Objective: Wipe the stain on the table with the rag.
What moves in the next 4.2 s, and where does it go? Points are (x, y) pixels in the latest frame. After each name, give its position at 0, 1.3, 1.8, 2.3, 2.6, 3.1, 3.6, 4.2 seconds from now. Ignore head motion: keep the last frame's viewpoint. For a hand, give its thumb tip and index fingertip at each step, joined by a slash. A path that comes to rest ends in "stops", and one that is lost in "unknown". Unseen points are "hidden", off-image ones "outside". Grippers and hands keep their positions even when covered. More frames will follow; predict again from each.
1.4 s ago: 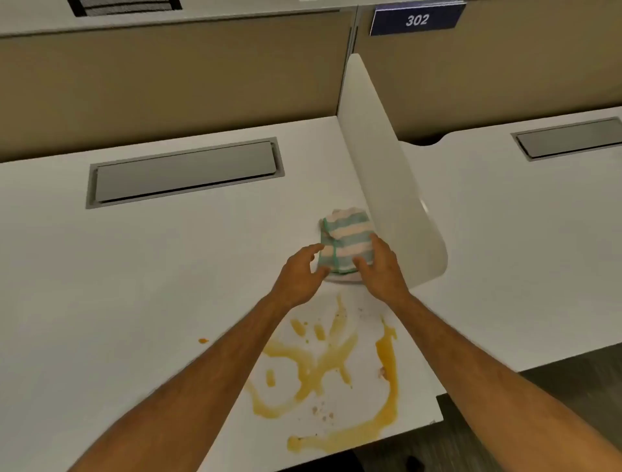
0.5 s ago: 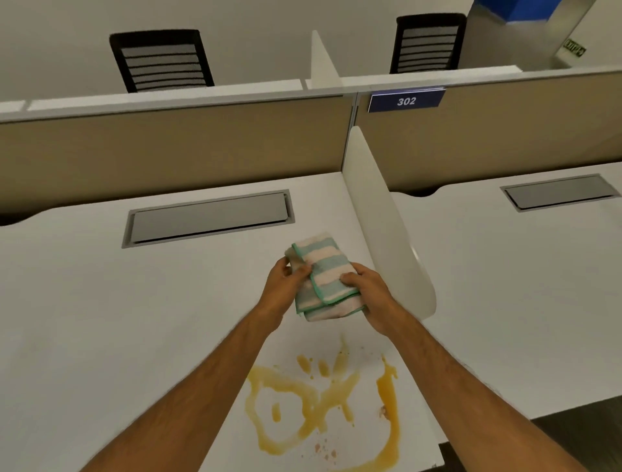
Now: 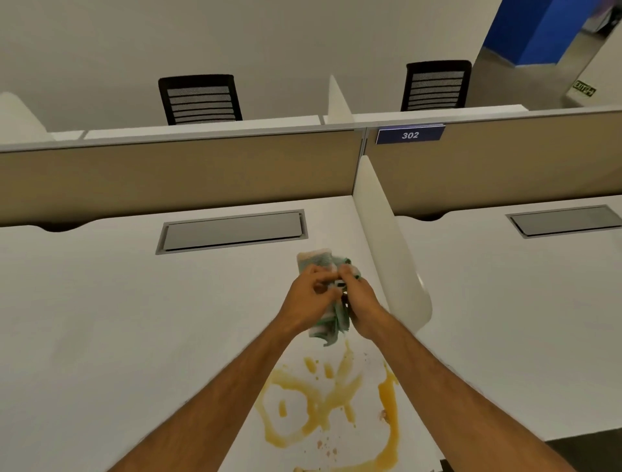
green and white striped rag: (328, 292) (363, 315) (328, 333) (325, 338) (309, 399) (302, 428) (340, 359) (344, 344)
left hand: (336, 288)/(343, 279) (354, 322)/(350, 304) (336, 311)/(338, 307) (322, 313)/(311, 308) (305, 363)/(301, 360) (268, 404)/(266, 377) (243, 421)/(228, 386) (243, 431)/(231, 392)
right hand: (339, 266)/(327, 273) (358, 253)/(354, 251) (324, 328)/(317, 309) (331, 316)/(324, 325) (301, 377)/(295, 358) (308, 410)/(300, 396) (346, 344)/(332, 334) (325, 365)/(325, 333)

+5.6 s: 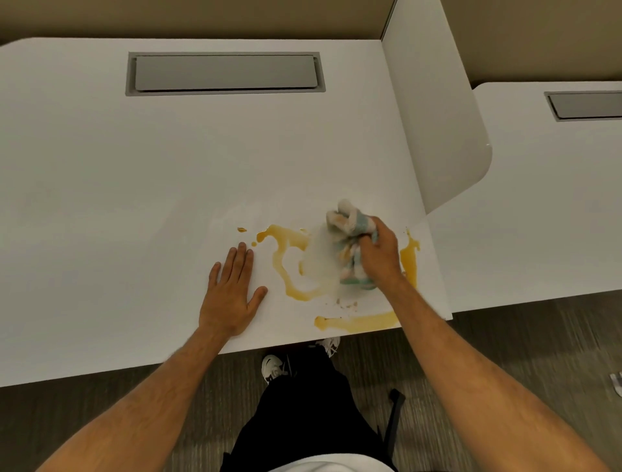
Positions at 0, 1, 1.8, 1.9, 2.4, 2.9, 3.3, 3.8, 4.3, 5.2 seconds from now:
green and white striped rag: (354, 243) (325, 251) (336, 234) (330, 231) (269, 221) (321, 244) (313, 239) (278, 236) (331, 240) (342, 273)
left hand: (262, 286)/(246, 251) (262, 286)/(246, 251) (245, 278)/(222, 244) stops
right hand: (364, 240)/(354, 221) (319, 253)/(315, 233) (325, 226)/(335, 209) (318, 220)/(323, 207) (255, 214)/(257, 200) (320, 228)/(324, 241) (304, 227)/(304, 225) (268, 224)/(266, 223) (335, 220)/(328, 231) (336, 285)/(335, 256)

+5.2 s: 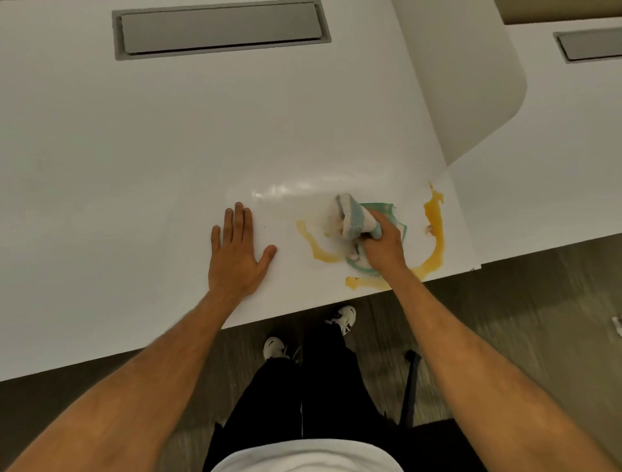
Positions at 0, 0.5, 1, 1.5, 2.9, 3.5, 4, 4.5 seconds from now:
green and white striped rag: (368, 231) (391, 210) (391, 238) (345, 235) (327, 202) (382, 232) (360, 235) (334, 250)
right hand: (363, 243)/(360, 214) (387, 206)/(395, 194) (371, 228)/(398, 220) (330, 231)/(347, 217) (311, 215)/(304, 192) (363, 227)/(368, 207) (328, 235)/(343, 211) (332, 240)/(324, 229)

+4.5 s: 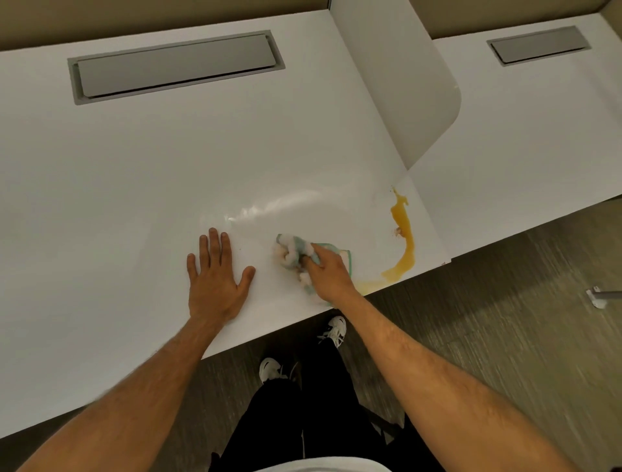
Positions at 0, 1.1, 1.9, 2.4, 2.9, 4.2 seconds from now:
green and white striped rag: (311, 263) (305, 280) (323, 200) (255, 212) (283, 256) (341, 255)
left hand: (248, 267)/(220, 236) (250, 267)/(221, 235) (251, 267)/(221, 235) (255, 267)/(220, 238) stops
right hand: (307, 254)/(299, 244) (278, 307)/(280, 272) (292, 202)/(310, 179) (235, 233)/(232, 205) (265, 280)/(259, 253) (312, 264)/(324, 234)

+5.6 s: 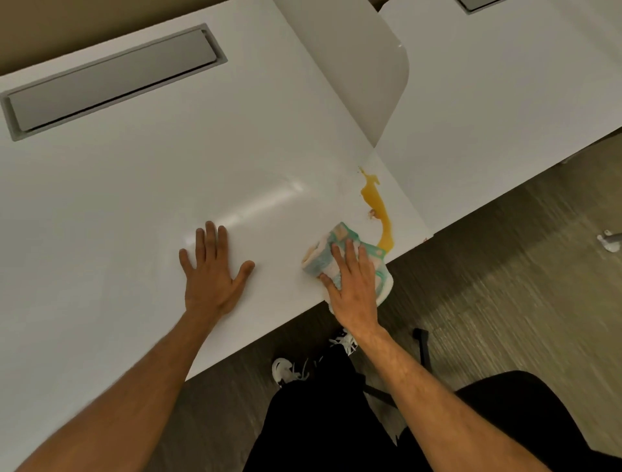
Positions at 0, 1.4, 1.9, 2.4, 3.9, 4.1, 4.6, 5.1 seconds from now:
green and white striped rag: (347, 265) (294, 183) (277, 247) (306, 238) (287, 215) (299, 237) (364, 255) (406, 218)
right hand: (323, 272)/(337, 243) (267, 204)/(267, 176) (259, 271)/(254, 239) (295, 223)/(291, 214) (273, 236)/(271, 208) (288, 259)/(278, 230) (356, 277)/(351, 247) (390, 220)/(414, 196)

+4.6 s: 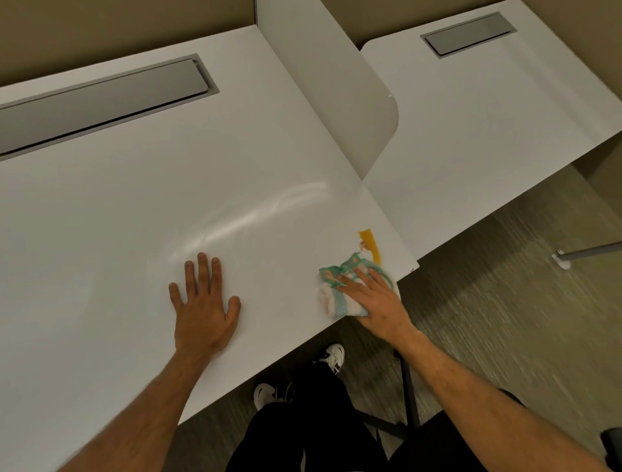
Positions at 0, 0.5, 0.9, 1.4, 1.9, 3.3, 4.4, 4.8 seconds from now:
green and white striped rag: (356, 287) (396, 252) (367, 267) (320, 269) (371, 234) (316, 256) (299, 251) (288, 295)
right hand: (348, 308)/(343, 280) (381, 254)/(403, 232) (344, 271)/(367, 251) (308, 272)/(318, 251) (353, 237)/(374, 217) (315, 237)/(316, 232) (286, 259)/(282, 228) (275, 304)/(262, 276)

